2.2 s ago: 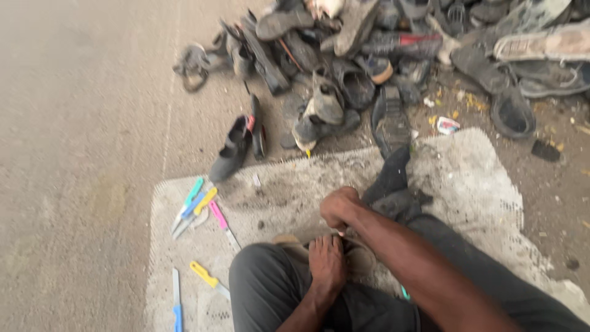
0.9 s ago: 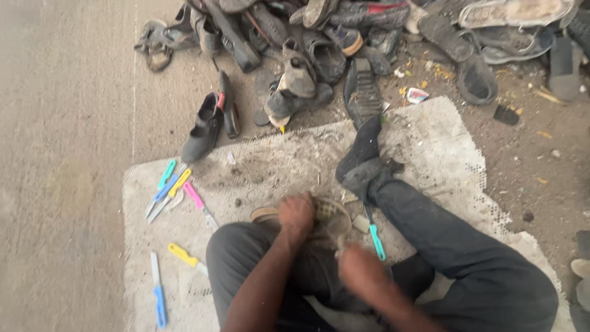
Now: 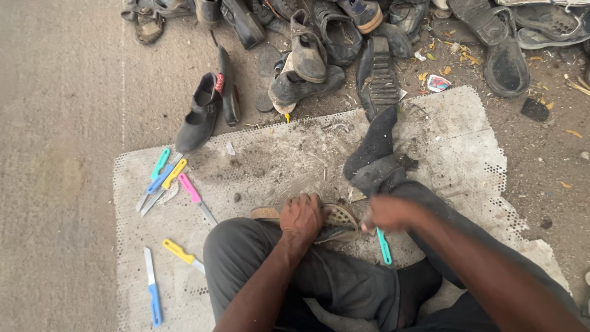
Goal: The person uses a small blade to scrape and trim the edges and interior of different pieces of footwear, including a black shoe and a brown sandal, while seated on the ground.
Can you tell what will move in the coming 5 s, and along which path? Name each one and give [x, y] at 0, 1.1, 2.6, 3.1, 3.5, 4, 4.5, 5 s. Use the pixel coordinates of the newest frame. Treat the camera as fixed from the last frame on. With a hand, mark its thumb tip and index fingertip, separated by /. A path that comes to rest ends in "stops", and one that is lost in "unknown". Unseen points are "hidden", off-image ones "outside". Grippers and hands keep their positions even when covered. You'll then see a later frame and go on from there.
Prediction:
tan sandal footbed with dark underside: [281, 219] [307, 220] [312, 208] [304, 213] [307, 214] [307, 212] [308, 203] [308, 204]
tan perforated sandal sole: [330, 218] [320, 241] hidden hidden hidden hidden hidden hidden
teal-handled knife: [382, 240] [382, 240] [382, 240] [382, 240] [382, 240] [382, 240] [382, 240] [397, 243]
black-handled awl: [364, 229] [429, 223] [464, 178] stops
left hand: [332, 207]/[313, 202] [352, 243]/[346, 206] [366, 240]/[357, 195] [356, 224]/[346, 199] [361, 230]/[347, 197] [362, 228]/[347, 197] [361, 223]/[350, 192] [360, 193]/[350, 188]
right hand: [362, 229]/[371, 232] [422, 230]/[423, 213] [367, 199]/[363, 199] [375, 250]/[373, 231] [377, 231]/[381, 221] [376, 185]/[382, 179] [409, 218]/[411, 212] [397, 251]/[402, 239]

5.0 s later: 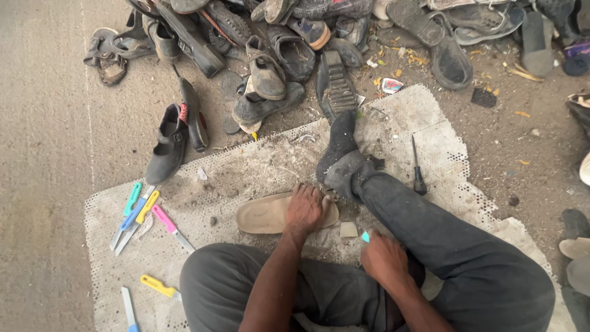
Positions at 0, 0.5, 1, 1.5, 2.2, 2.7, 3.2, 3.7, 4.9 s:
tan sandal footbed with dark underside: [281, 213] [281, 209] [281, 207] [283, 218] [298, 218] [299, 216] [300, 213] [317, 226] [302, 208]
tan perforated sandal sole: hidden hidden hidden hidden hidden hidden hidden [312, 188] [342, 232]
teal-handled knife: [366, 237] [344, 213] [341, 216] [337, 219] [337, 225] [327, 242] [338, 241] [335, 212] [347, 287]
left hand: [329, 195]/[319, 193] [325, 191]/[320, 196] [319, 187]/[317, 194] [307, 179]/[311, 191] [322, 197]/[318, 190] [317, 202]/[314, 189] [318, 195]/[302, 187] [321, 192]/[313, 190] [291, 196]/[298, 185]
right hand: [371, 247]/[375, 235] [351, 223]/[352, 222] [344, 231]/[348, 236] [336, 224]/[338, 228] [339, 234]/[338, 241] [330, 250]/[327, 252] [336, 240]/[333, 243] [338, 218]/[339, 215] [343, 284]/[343, 284]

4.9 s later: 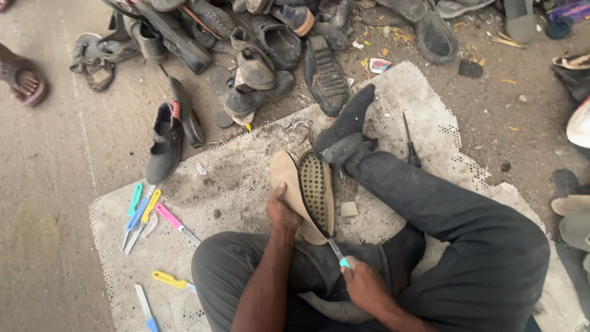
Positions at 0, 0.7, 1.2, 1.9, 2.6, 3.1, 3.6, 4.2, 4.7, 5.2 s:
tan sandal footbed with dark underside: [295, 196] [314, 188] [292, 186] [288, 214] [286, 223] [287, 228] [283, 225] [308, 216] [306, 204] [306, 208]
teal-handled knife: [342, 260] [342, 254] [340, 249] [354, 248] [348, 260] [344, 253] [330, 247] [322, 239] [332, 235] [332, 219]
left hand: [283, 185]/[290, 174] [312, 192]/[307, 165] [315, 229]/[313, 215] [340, 233]/[335, 223] [344, 221]/[332, 218] [343, 218]/[332, 219] [328, 197]/[320, 209] [307, 186]/[308, 193] [308, 181]/[305, 188] [309, 210]/[308, 200]
right hand: [342, 264]/[343, 264] [343, 258]/[343, 259] [343, 253]/[336, 257] [351, 252]/[353, 255] [346, 261]/[339, 257] [343, 254]/[335, 251] [327, 240]/[324, 245] [319, 230]/[315, 232] [329, 238]/[324, 238] [330, 218]/[332, 211]

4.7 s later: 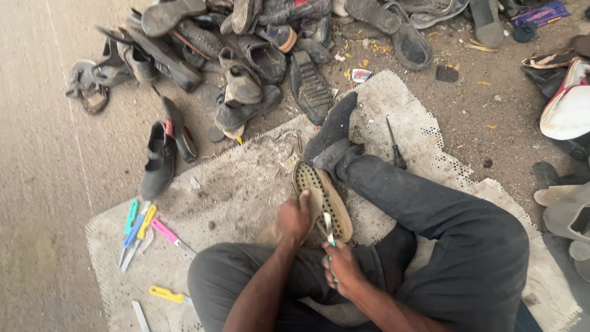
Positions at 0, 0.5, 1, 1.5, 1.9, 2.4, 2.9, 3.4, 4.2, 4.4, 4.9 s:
tan sandal footbed with dark underside: [304, 212] [304, 216] [251, 216] [248, 208] [237, 186] [311, 198] [344, 215] hidden hidden hidden hidden
tan perforated sandal sole: [326, 200] [315, 194] [310, 193] [301, 173] [301, 173] [301, 173] [303, 197] [312, 213] [320, 212] [324, 215] [385, 80]
teal-handled knife: [331, 241] [331, 226] [328, 207] [300, 203] [285, 242] [337, 213] [351, 196] [368, 189] [345, 205] [378, 177] [461, 13]
left hand: [305, 190]/[303, 197] [308, 217]/[306, 208] [296, 215]/[297, 208] [280, 191]/[276, 189] [239, 179]/[238, 170] [322, 234]/[323, 220] [298, 209]/[288, 209] [298, 226]/[291, 226] [293, 218]/[288, 211] [280, 223]/[278, 215] [263, 190]/[261, 194]
right hand: [328, 244]/[323, 245] [328, 225]/[330, 219] [331, 214]/[329, 201] [302, 204]/[295, 192] [298, 249]/[289, 239] [332, 200]/[328, 207] [352, 211]/[346, 200] [362, 190]/[358, 193] [340, 205]/[347, 195] [358, 187]/[368, 188] [374, 123]/[383, 120]

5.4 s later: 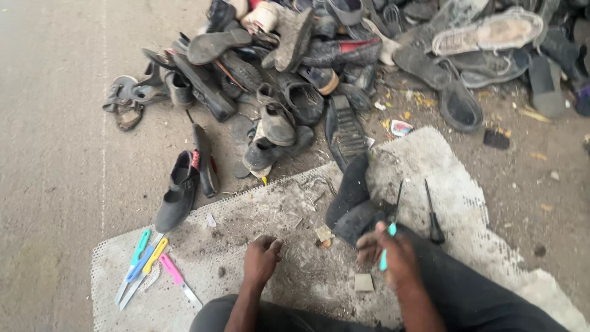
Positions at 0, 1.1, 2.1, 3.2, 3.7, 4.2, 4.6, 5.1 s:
teal-handled knife: [391, 232] [286, 159] [343, 296] [315, 264] [321, 284] [320, 277] [320, 282] [312, 269]
dusty black lace-up shoe: [279, 150] [268, 151] [294, 225] [306, 243] [308, 244] [310, 243] stops
left hand: [280, 241]/[277, 242] [286, 236]/[284, 238] [287, 255]/[286, 248] [301, 270]/[301, 265] [305, 271]/[303, 265] [305, 267]/[303, 262] [301, 263]/[299, 260] [307, 267]/[304, 263]
right hand: [380, 223]/[366, 238] [279, 160]/[277, 152] [346, 304]/[340, 297] [318, 271]/[320, 260] [329, 300]/[328, 280] [324, 292]/[324, 281] [327, 295]/[325, 279] [315, 281]/[316, 284]

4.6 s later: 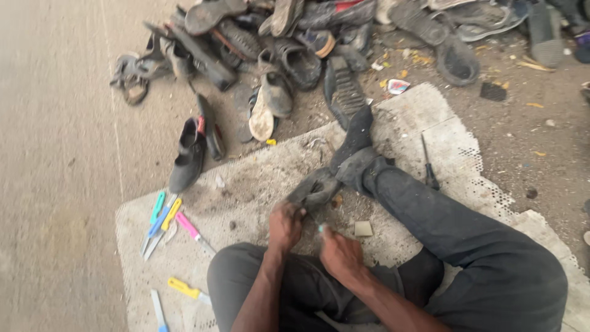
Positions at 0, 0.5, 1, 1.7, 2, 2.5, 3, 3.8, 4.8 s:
teal-handled knife: [321, 228] [314, 218] [317, 245] [331, 255] [340, 259] [353, 245] [347, 216] [345, 233] [348, 243]
dusty black lace-up shoe: [311, 193] [311, 189] [313, 194] [326, 203] [325, 207] [328, 202] [324, 182] [326, 186] [338, 183]
left hand: [303, 210]/[300, 208] [307, 213]/[305, 210] [313, 215]/[312, 213] [331, 225]/[330, 223] [333, 249]/[328, 241] [331, 240]/[334, 231] [341, 215]/[340, 213] [344, 208]/[345, 207] [337, 211]/[343, 208]
right hand: [327, 238]/[326, 225] [317, 227]/[319, 231] [318, 248]/[318, 250] [327, 257]/[324, 265] [340, 264]/[336, 266] [353, 250]/[353, 249] [348, 219]/[348, 219] [342, 238]/[342, 242] [342, 245]/[340, 246]

